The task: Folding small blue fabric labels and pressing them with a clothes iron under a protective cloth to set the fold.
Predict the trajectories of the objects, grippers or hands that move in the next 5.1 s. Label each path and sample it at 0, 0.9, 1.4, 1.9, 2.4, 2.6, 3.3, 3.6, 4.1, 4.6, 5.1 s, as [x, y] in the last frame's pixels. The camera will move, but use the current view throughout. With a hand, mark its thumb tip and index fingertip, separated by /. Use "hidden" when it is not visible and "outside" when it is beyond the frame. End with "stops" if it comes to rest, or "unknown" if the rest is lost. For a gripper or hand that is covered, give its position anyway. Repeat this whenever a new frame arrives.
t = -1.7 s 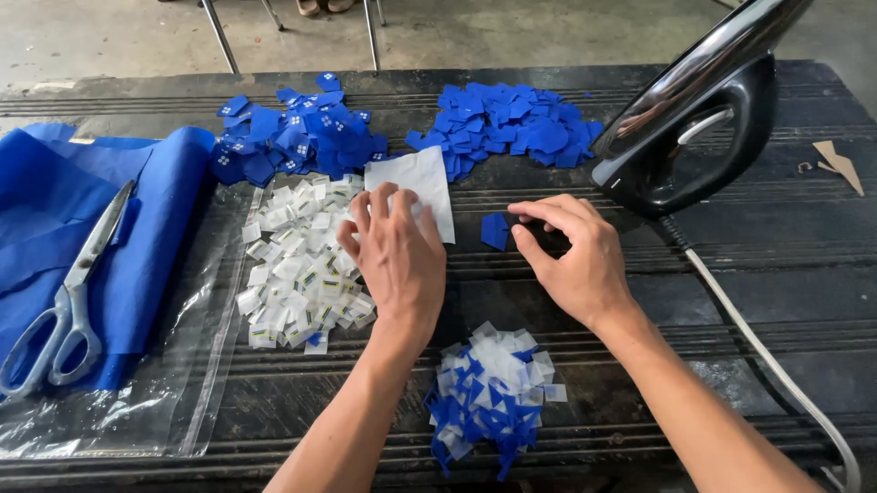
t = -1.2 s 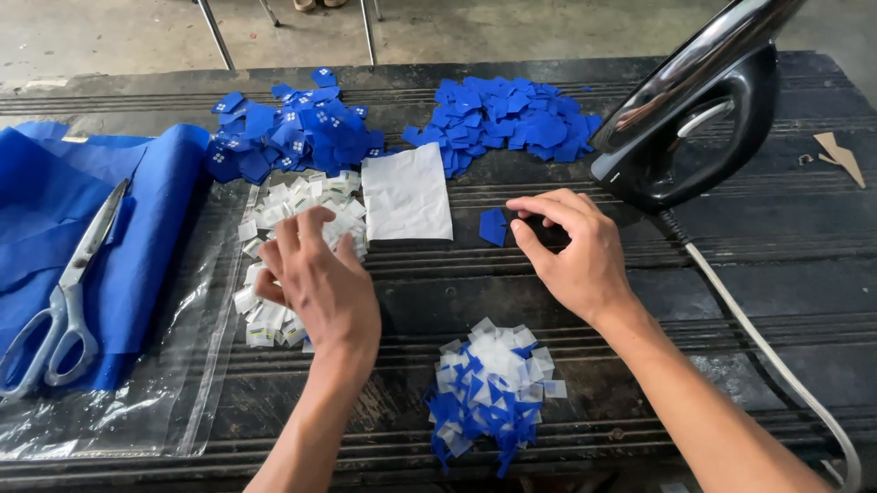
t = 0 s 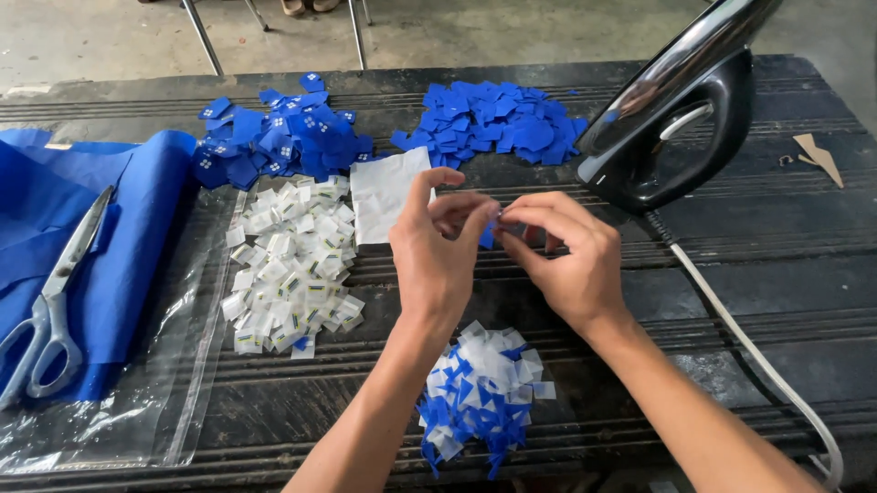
white pressing cloth: [392, 196] [392, 196] [392, 196] [392, 196] [392, 196] [392, 196] [390, 196] [411, 185] [497, 209] [483, 227] [483, 233]
small translucent transfer label: [496, 215] [481, 220] [479, 219] [479, 218] [479, 219] [479, 219] [479, 219] [479, 219] hidden hidden hidden
left hand: [494, 209]/[468, 178] [483, 237]/[468, 235] [481, 239]/[468, 236] [481, 238]/[468, 234] [481, 239]/[468, 236] [479, 233]/[467, 234] [419, 248]/[418, 213] [418, 221]/[431, 202] [442, 227]/[426, 178] [450, 227]/[429, 194] [454, 232]/[425, 200]
right hand: [492, 233]/[499, 217] [483, 224]/[482, 209] [483, 222]/[482, 201] [482, 221]/[482, 201] [484, 220]/[485, 194] [507, 197]/[501, 187] [520, 195]/[505, 187] [511, 191]/[502, 193] [529, 185]/[534, 222] [513, 207]/[524, 196] [514, 211]/[526, 177]

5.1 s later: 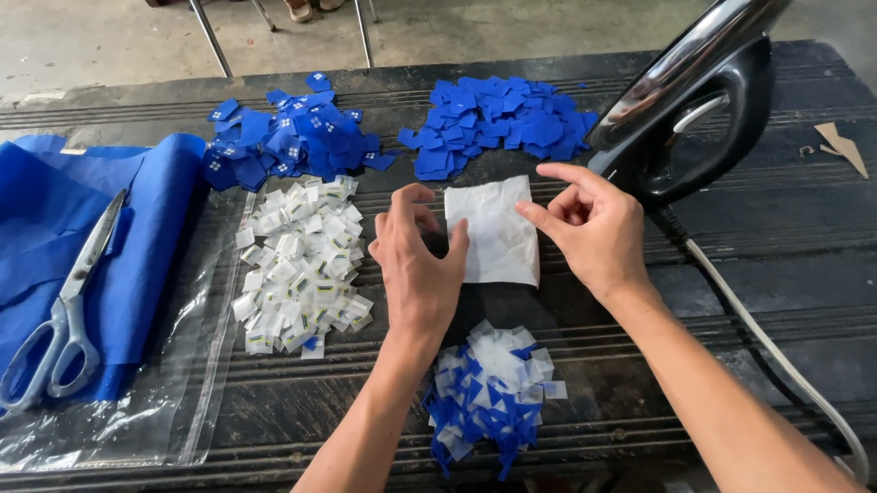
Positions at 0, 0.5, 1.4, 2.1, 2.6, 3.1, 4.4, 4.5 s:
black and chrome clothes iron: [692, 99] [692, 99] [692, 99] [669, 80] [626, 193] [614, 211] stops
left hand: [462, 230]/[432, 198] [491, 243]/[474, 214] [488, 244]/[475, 216] [487, 246]/[467, 210] [490, 254]/[466, 220] stops
right hand: [523, 208]/[535, 173] [508, 222]/[507, 209] [668, 157]/[689, 190] [706, 95]/[717, 126] [586, 115]/[634, 146] [568, 159]/[638, 178] [563, 167]/[639, 179] [565, 168]/[640, 182]

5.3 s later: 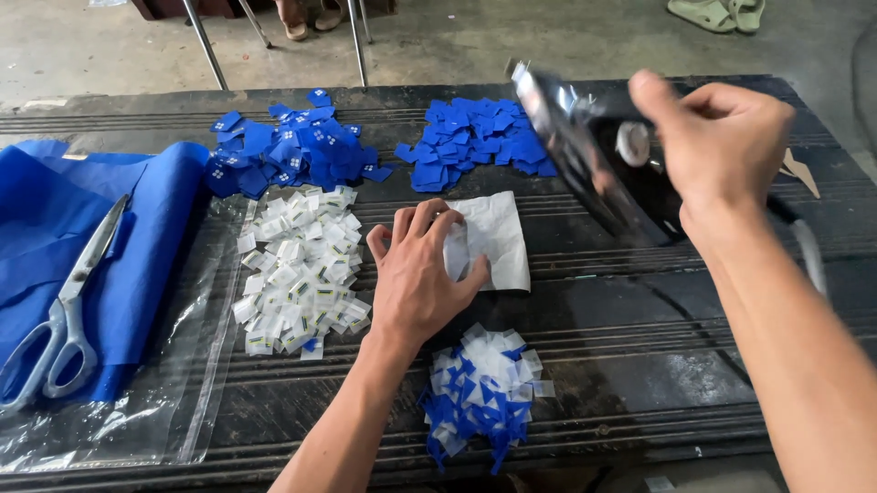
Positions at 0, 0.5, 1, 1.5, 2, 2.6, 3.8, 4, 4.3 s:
black and chrome clothes iron: [614, 157] [641, 113] [652, 121] stops
white pressing cloth: [486, 242] [486, 242] [486, 242] [485, 237] [482, 199] [407, 201] [402, 221] [407, 220] [390, 221]
left hand: [486, 261]/[462, 228] [484, 259]/[460, 223] [484, 259]/[462, 209] [491, 300]/[483, 243] [458, 226]/[468, 219] [404, 234]/[425, 219] [367, 276]/[398, 237] [393, 303]/[409, 232] [475, 216]/[477, 185]
right hand: [640, 81]/[657, 122] [718, 94]/[684, 135] [725, 124]/[691, 136] [539, 221]/[555, 234] [507, 243]/[516, 247] [491, 250]/[491, 236] [493, 251]/[489, 238] [495, 245]/[489, 238] [487, 233]/[495, 235]

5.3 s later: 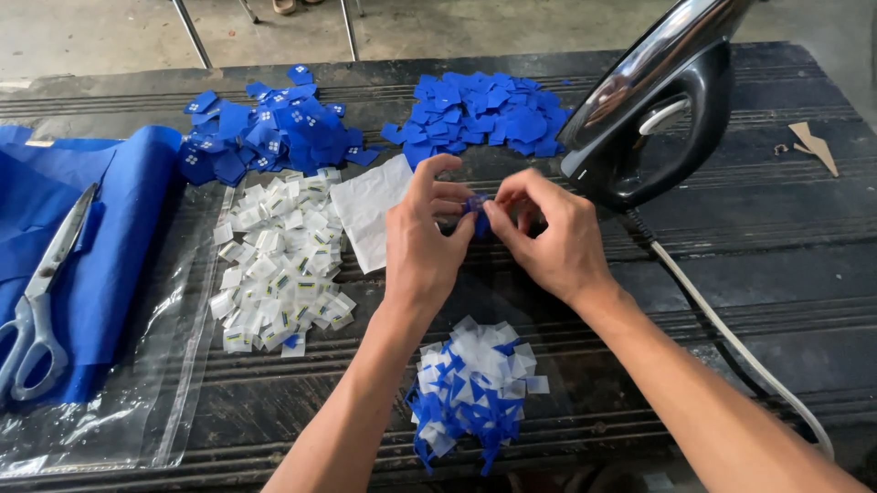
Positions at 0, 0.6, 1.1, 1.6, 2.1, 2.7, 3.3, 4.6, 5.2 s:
small blue fabric piece: [478, 215] [487, 211] [486, 211] [484, 212] [478, 212] [468, 203] [466, 202] hidden hidden
small translucent transfer label: [476, 204] [484, 199] [486, 199] [484, 200] [501, 193] [491, 303] [490, 315] stops
left hand: [472, 222]/[460, 162] [474, 214]/[450, 163] [472, 216]/[448, 162] [469, 212]/[446, 165] [465, 208]/[436, 166] [459, 198]/[430, 170] [455, 197]/[425, 172] [396, 175]/[404, 189] [422, 208]/[423, 220]
right hand: [484, 206]/[495, 205] [492, 195]/[498, 193] [483, 206]/[488, 203] [485, 206]/[486, 205] [501, 189]/[502, 188] [497, 309]/[496, 299] [495, 264]/[497, 262] [487, 210]/[493, 231] [437, 198]/[421, 167]

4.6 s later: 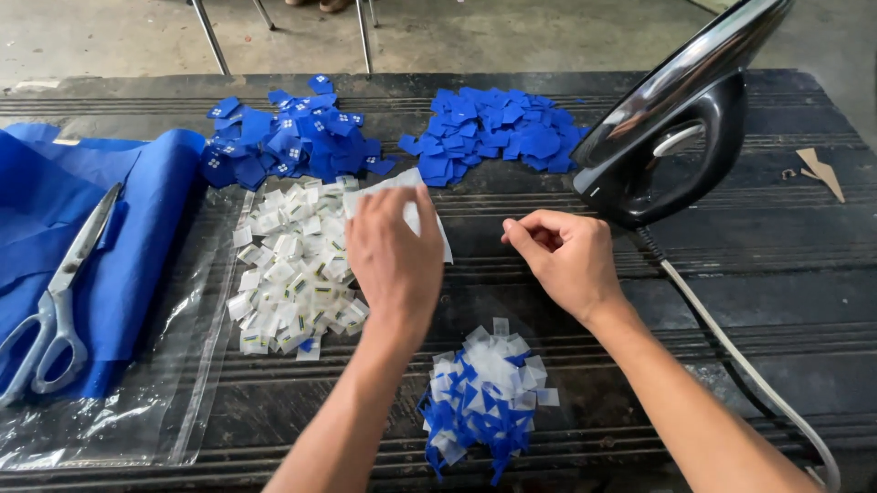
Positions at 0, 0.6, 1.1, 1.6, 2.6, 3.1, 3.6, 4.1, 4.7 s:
small blue fabric piece: hidden hidden hidden [475, 184] [489, 227] [492, 233] stops
left hand: [416, 187]/[422, 200] [440, 220]/[439, 231] [451, 221]/[446, 211] [467, 247]/[465, 200] [461, 251]/[466, 194] [453, 242]/[454, 221] [372, 186]/[353, 166] [371, 175]/[363, 155] [432, 196]/[439, 179]
right hand: [503, 224]/[507, 244] [454, 210]/[438, 179] [491, 198]/[486, 167] [489, 205]/[478, 183] [497, 239]/[496, 233] [491, 244]/[499, 237] [505, 226]/[505, 229] [510, 224]/[508, 227] [527, 217]/[517, 206]

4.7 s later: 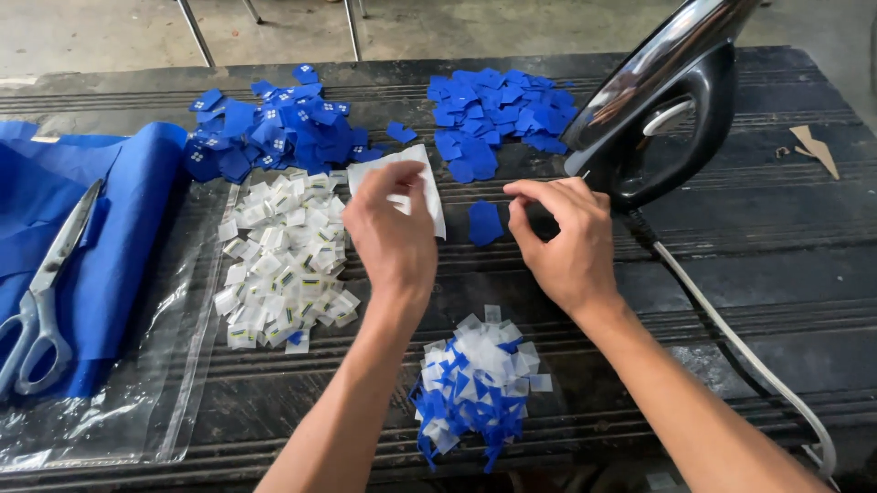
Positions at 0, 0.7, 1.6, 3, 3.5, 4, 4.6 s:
small translucent transfer label: hidden hidden [473, 190] [478, 199] [500, 190] [478, 219] [480, 223]
left hand: [417, 183]/[424, 165] [395, 187]/[388, 193] [470, 190]/[477, 177] [472, 194]/[467, 181] [453, 196]/[463, 182] [475, 238]/[466, 216] [472, 241]/[466, 215]
right hand: [515, 201]/[504, 190] [478, 230]/[486, 226] [472, 222]/[478, 200] [480, 208]/[486, 197] [500, 199]/[506, 194] [484, 226]/[482, 213] [481, 230]/[478, 200]

